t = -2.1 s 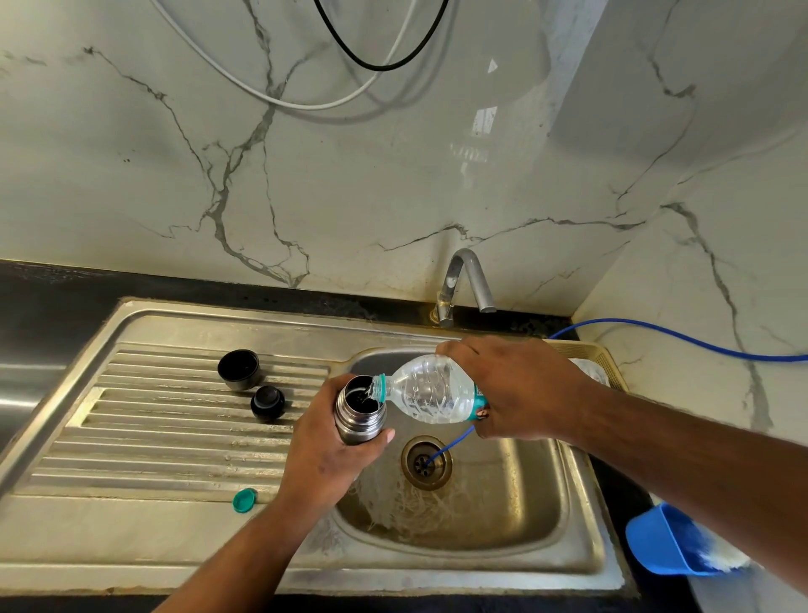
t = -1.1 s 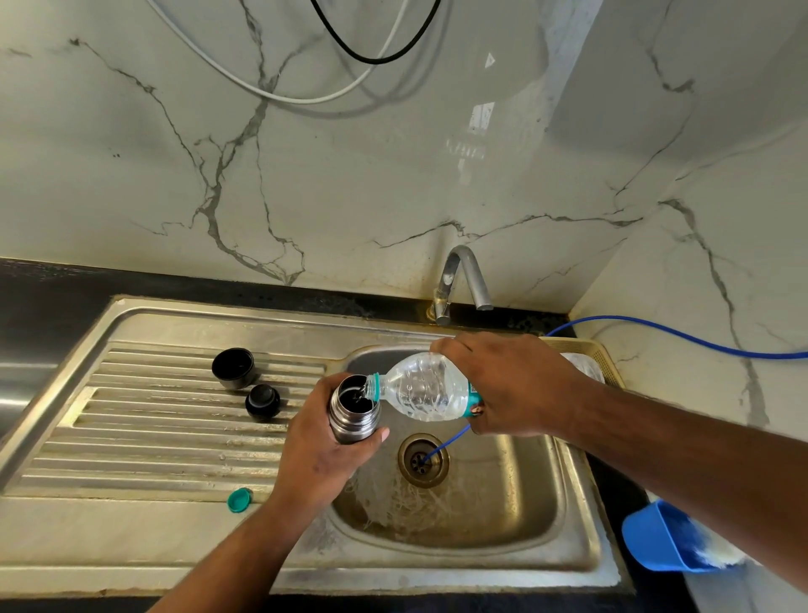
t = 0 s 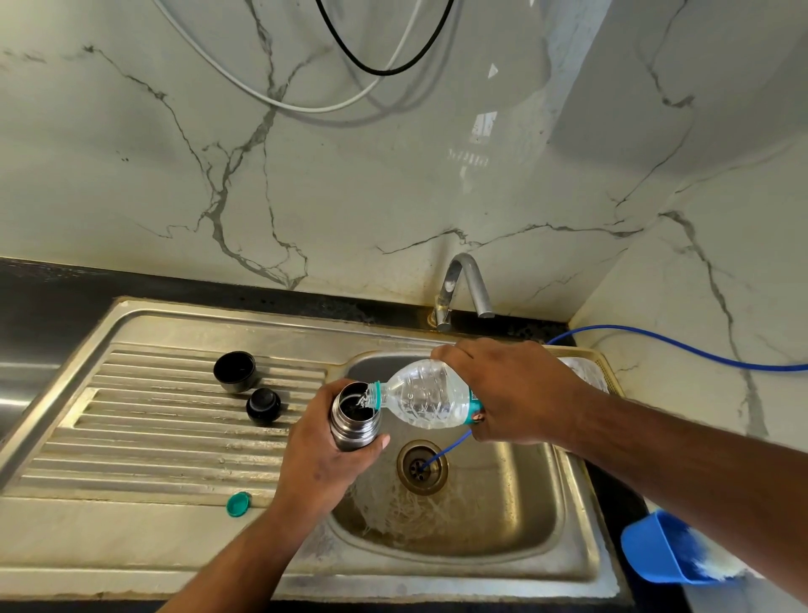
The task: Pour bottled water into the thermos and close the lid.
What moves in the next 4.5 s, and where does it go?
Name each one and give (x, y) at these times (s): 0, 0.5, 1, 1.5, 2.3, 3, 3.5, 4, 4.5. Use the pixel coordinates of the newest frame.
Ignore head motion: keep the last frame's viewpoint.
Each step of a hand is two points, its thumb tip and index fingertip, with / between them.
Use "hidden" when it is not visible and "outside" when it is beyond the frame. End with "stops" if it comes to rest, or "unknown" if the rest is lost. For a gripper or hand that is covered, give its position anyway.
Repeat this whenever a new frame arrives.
left hand: (390, 445)/(360, 387) (389, 446)/(360, 390) (388, 451)/(359, 397) (385, 452)/(355, 397) (383, 455)/(356, 403) (381, 456)/(356, 408) stops

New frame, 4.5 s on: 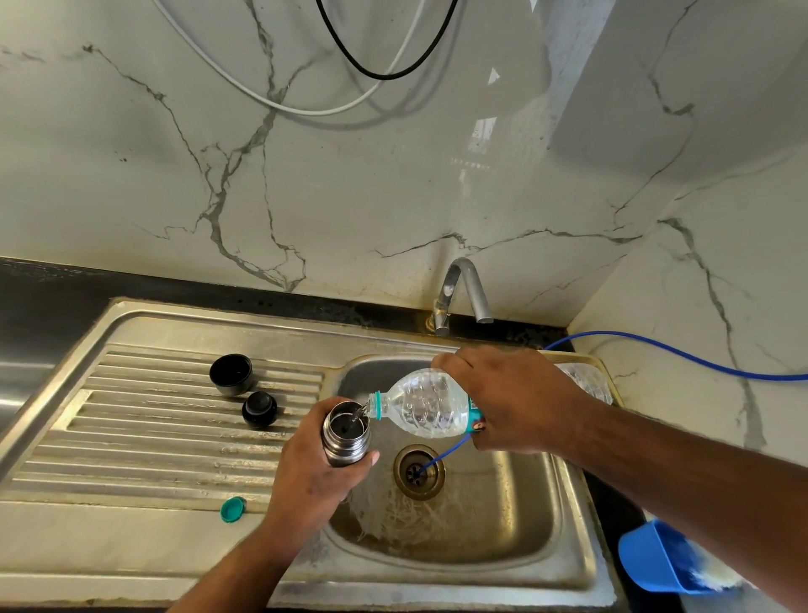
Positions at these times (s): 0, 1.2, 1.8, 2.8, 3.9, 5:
steel thermos: (346, 439) (222, 444) (185, 405) (180, 400) stops
clear plastic water bottle: (465, 403) (300, 447) (257, 475) (278, 465) (338, 440) (383, 455)
teal bottle cap: (232, 509) (232, 509) (232, 509) (232, 509) (300, 434) (347, 403)
left hand: (381, 463)/(357, 414) (254, 452)/(215, 397) (209, 403)/(167, 359) (198, 389)/(129, 344) (304, 431)/(312, 424) (359, 413)/(345, 392)
right hand: (461, 433)/(425, 351) (293, 490)/(304, 404) (266, 532)/(277, 440) (281, 522)/(290, 440) (325, 475)/(338, 403) (362, 488)/(376, 427)

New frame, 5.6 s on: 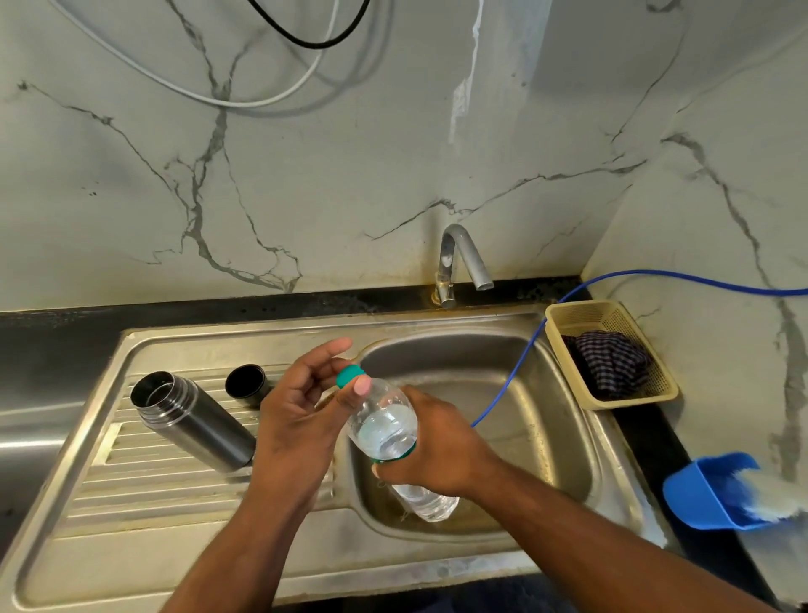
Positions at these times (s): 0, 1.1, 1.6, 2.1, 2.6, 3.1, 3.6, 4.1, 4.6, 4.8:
steel thermos: (196, 422) (196, 422) (196, 422) (196, 422) (196, 422) (200, 421) (268, 414) (277, 422) stops
clear plastic water bottle: (396, 446) (304, 319) (211, 300) (209, 305) stops
teal bottle cap: (350, 377) (267, 264) (174, 241) (167, 252) stops
black thermos stopper: (273, 412) (273, 412) (273, 412) (273, 412) (273, 412) (292, 397) (306, 343) (234, 364) (246, 382) (248, 382)
left hand: (364, 387)/(348, 346) (297, 431)/(297, 412) (242, 495)/(239, 491) (199, 458)/(143, 437) (217, 426)/(141, 387) (227, 414)/(180, 389) (297, 417)/(253, 378) (304, 415)/(264, 382) stops
right hand: (371, 472)/(384, 407) (293, 342)/(300, 288) (196, 312)/(216, 272) (197, 327)/(221, 276) (244, 407)/(272, 373) (283, 419)/(283, 388) (299, 353)/(304, 318) (239, 379)/(225, 331) (265, 392)/(212, 369) (259, 394)/(213, 372)

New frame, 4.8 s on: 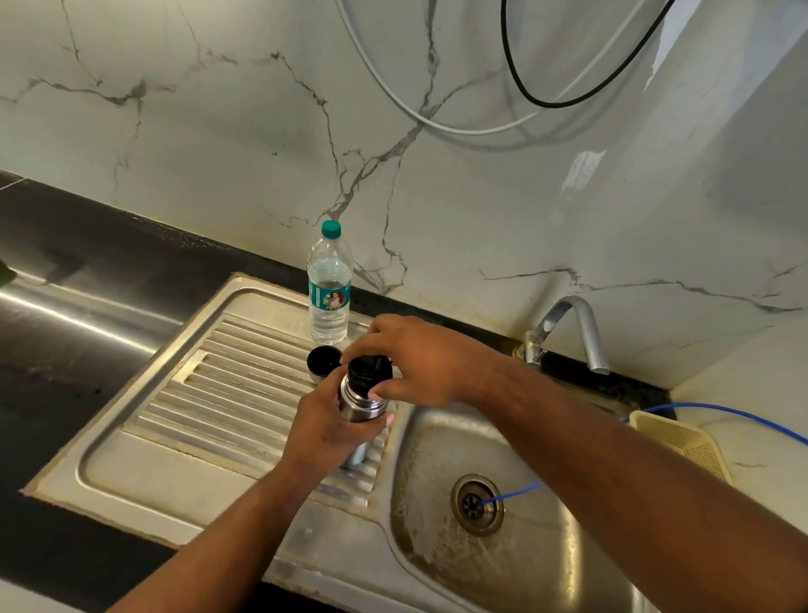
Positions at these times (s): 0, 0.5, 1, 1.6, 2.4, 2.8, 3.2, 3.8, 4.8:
right hand: (372, 388)/(340, 351) (357, 392)/(346, 340) (355, 386)/(346, 364) (382, 390)/(334, 384) (362, 395)/(336, 368) (365, 393)/(339, 364) (365, 403)/(336, 355) (344, 398)/(361, 348) (334, 373)/(382, 364)

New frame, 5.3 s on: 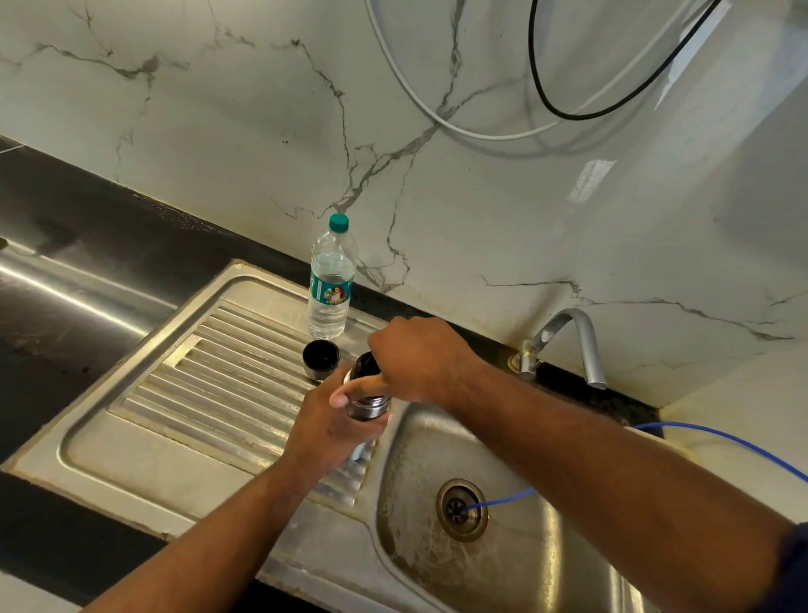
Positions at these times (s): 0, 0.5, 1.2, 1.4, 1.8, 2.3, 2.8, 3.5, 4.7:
steel thermos: (365, 416) (364, 415) (365, 420) (364, 424) (366, 423) (370, 422) (344, 420) (303, 416) (371, 429)
black thermos stopper: (366, 368) (365, 369) (367, 376) (374, 390) (365, 383) (381, 389) (373, 380) (297, 385) (369, 408)
steel cup lid with black interior: (321, 359) (321, 359) (321, 359) (321, 359) (321, 359) (321, 359) (321, 359) (321, 359) (400, 392)
left hand: (389, 422)/(373, 383) (392, 421)/(372, 378) (391, 421)/(378, 389) (385, 432)/(385, 403) (400, 400)/(385, 380) (391, 433)/(389, 394) (399, 400)/(390, 387) (337, 424)/(310, 378) (400, 444)/(389, 393)
right hand: (345, 390)/(381, 354) (346, 378)/(379, 359) (338, 382)/(369, 359) (352, 401)/(350, 366) (348, 371)/(357, 368) (357, 401)/(356, 363) (356, 367)/(365, 370) (340, 379)/(331, 345) (409, 418)/(377, 353)

